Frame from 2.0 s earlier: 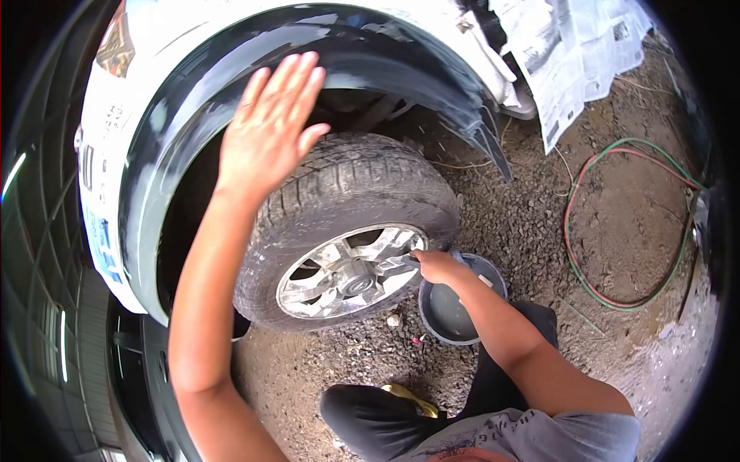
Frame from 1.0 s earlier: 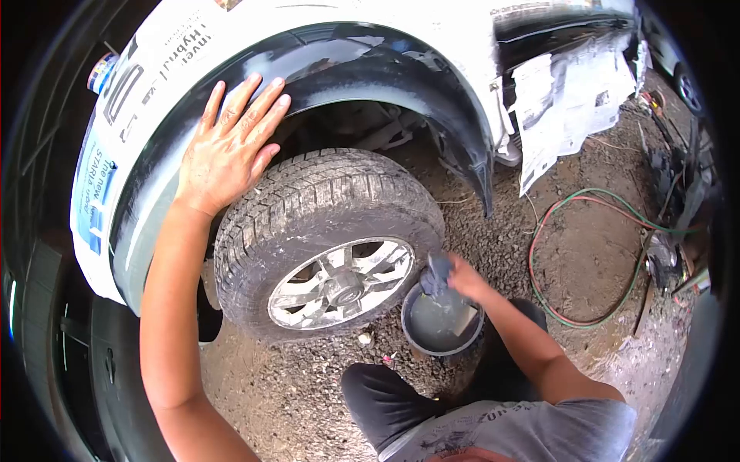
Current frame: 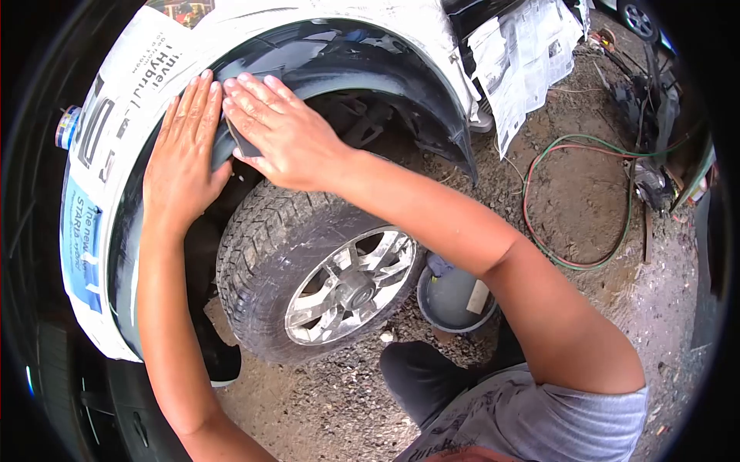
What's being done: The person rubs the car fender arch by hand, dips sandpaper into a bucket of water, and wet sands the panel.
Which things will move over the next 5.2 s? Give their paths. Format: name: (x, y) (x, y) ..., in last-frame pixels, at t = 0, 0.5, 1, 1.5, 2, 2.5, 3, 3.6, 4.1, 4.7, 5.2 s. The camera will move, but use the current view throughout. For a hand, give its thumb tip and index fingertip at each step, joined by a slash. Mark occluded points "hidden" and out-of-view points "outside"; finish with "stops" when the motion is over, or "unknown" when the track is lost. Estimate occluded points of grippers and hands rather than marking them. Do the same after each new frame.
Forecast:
dark sandpaper pad: (246, 135) (297, 119) (342, 108) (386, 100) (400, 98) (413, 97) (424, 96) (351, 98) (340, 103) (325, 109) (366, 102)
right hand: (249, 154)/(243, 97) (319, 101)/(326, 56) (305, 139)/(298, 89) (360, 124)/(378, 86) (344, 122)/(362, 83) (378, 127)/(394, 93) (393, 108)/(414, 86) (345, 132)/(358, 93) (251, 180)/(254, 129) (303, 145)/(314, 103) (325, 128)/(339, 91)

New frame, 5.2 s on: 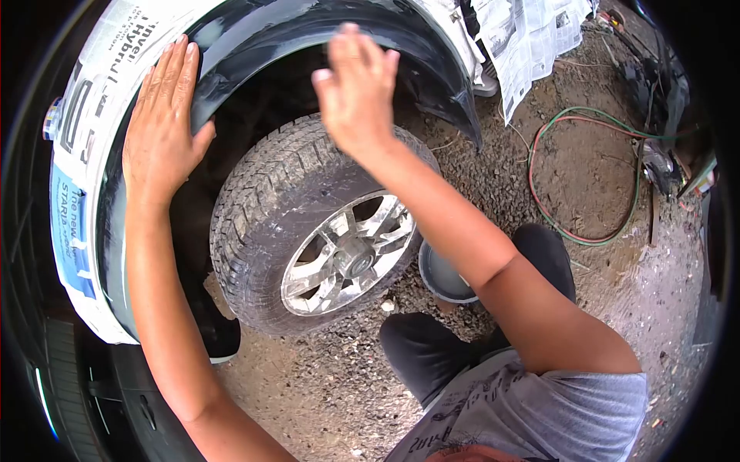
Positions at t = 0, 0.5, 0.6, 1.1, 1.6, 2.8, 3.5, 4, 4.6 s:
dark sandpaper pad: (359, 54) (395, 52) (347, 51) (347, 43) (309, 54) (298, 49) (178, 202) (174, 219) (165, 294)
left hand: (196, 117)/(195, 41) (192, 118)/(194, 43) (191, 117)/(195, 42) (185, 121)/(198, 41) (196, 117)/(192, 47) (161, 189)/(112, 153) (148, 218)/(102, 190) (124, 254)/(94, 237) (117, 279)/(95, 260)
right hand: (312, 83)/(328, 43) (387, 76)/(378, 40) (360, 77)/(343, 39) (361, 73)/(345, 31) (332, 78)/(302, 38) (310, 88)/(277, 48) (207, 194)/(159, 187) (198, 210)/(147, 211) (177, 277)/(142, 285)

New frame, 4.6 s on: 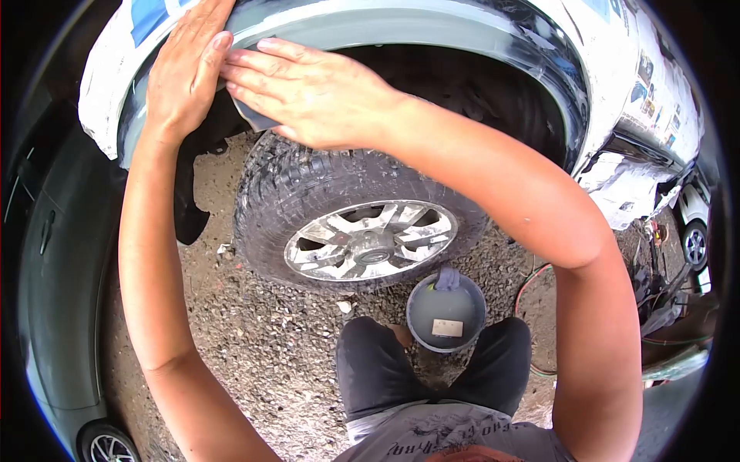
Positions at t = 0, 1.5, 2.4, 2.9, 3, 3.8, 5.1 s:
dark sandpaper pad: (257, 113) (345, 24) (301, 38) (277, 48) (270, 51) hidden hidden
left hand: (224, 37)/outside (243, 37)/outside (247, 41)/outside (241, 42)/outside (238, 40)/outside (234, 42)/outside (542, 255)/(542, 240)
right hand: (289, 113)/(246, 75) (360, 40)/outside (414, 39)/outside (403, 58)/(396, 1) (290, 72)/(283, 16) (463, 60)/(468, 9) (493, 289)/(495, 279)

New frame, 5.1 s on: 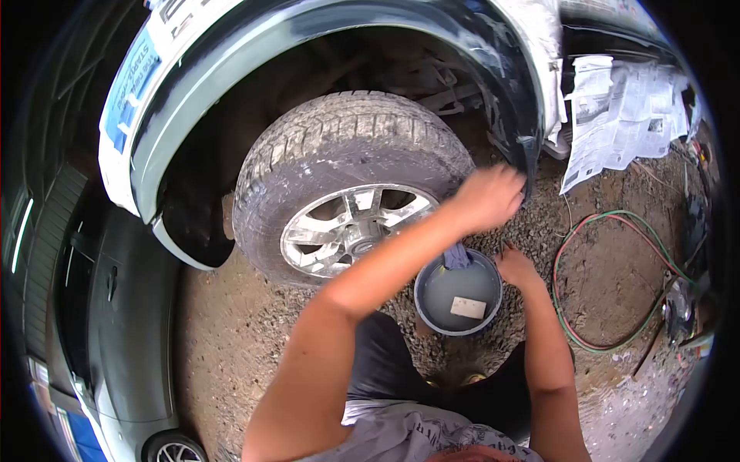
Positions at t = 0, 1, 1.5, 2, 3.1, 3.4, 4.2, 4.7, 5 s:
dark sandpaper pad: hidden hidden hidden hidden hidden (482, 240) hidden hidden (502, 244)
left hand: (516, 205)/(515, 186) (461, 316)/(454, 317) (468, 199)/(466, 208) outside (488, 94)/(499, 57) (389, 21)/(318, 31) (540, 145)/(505, 136) (538, 159)/(508, 149) (465, 294)/(458, 296)
right hand: (495, 258)/(501, 246) (486, 263)/(487, 264) (502, 249)/(500, 249) (489, 247)/(488, 250) (490, 249)/(494, 253) (484, 251)/(489, 252) (481, 260)/(482, 253) (489, 259)/(491, 256) (504, 250)/(510, 254)

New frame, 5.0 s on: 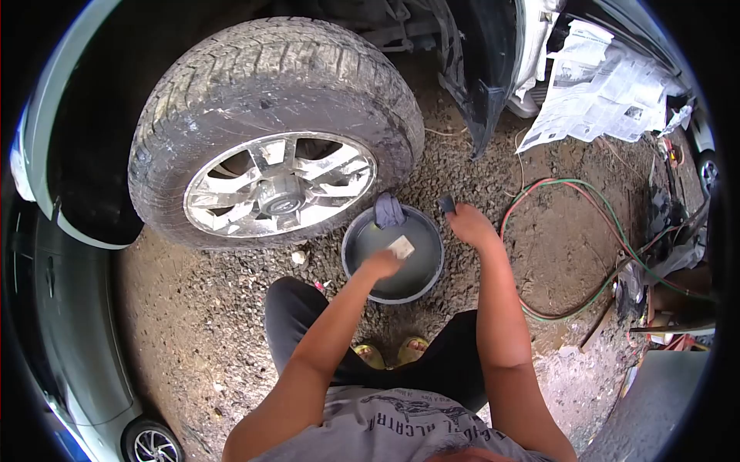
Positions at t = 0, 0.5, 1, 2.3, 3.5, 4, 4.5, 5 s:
dark sandpaper pad: (447, 206) (451, 207) hidden hidden hidden hidden (450, 192) (488, 181)
left hand: (400, 255)/(393, 256) (400, 190)/(402, 201) outside (484, 123)/(465, 100) (386, 278)/(387, 278) (399, 274)/(395, 281) (483, 106)/(507, 103) (478, 150)/(502, 136)
right hand: (449, 214)/(456, 217) (451, 215)/(461, 217) (452, 220)/(456, 218) (406, 247)/(409, 231) (413, 281)/(412, 278) (408, 268)/(411, 267) (450, 197)/(455, 192) (490, 180)/(487, 179)

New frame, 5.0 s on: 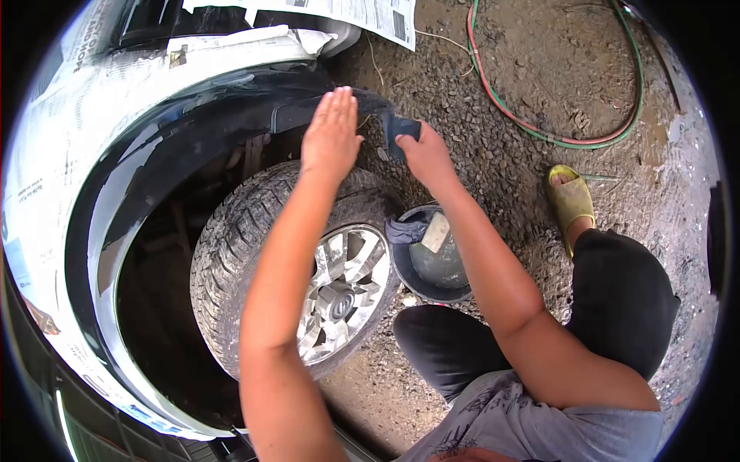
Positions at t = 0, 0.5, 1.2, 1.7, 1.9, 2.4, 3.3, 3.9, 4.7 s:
dark sandpaper pad: (402, 135) (419, 124) (286, 139) (260, 152) (258, 147) (253, 140) hidden hidden hidden
left hand: (360, 135)/(352, 97) (340, 148)/(326, 110) (420, 247)/(412, 227) (465, 279)/(461, 263) (464, 279)/(459, 264) (468, 278)/(465, 266) (458, 273)/(452, 265) (461, 275)/(453, 266) (466, 280)/(458, 271)
right hand: (398, 137)/(402, 132) (408, 127)/(413, 126) (273, 165)/(289, 118) (241, 154)/(266, 111) (239, 157)/(265, 113) (234, 160)/(260, 114) (252, 97)/(255, 70) (236, 90)/(242, 87) (237, 78)/(269, 70)

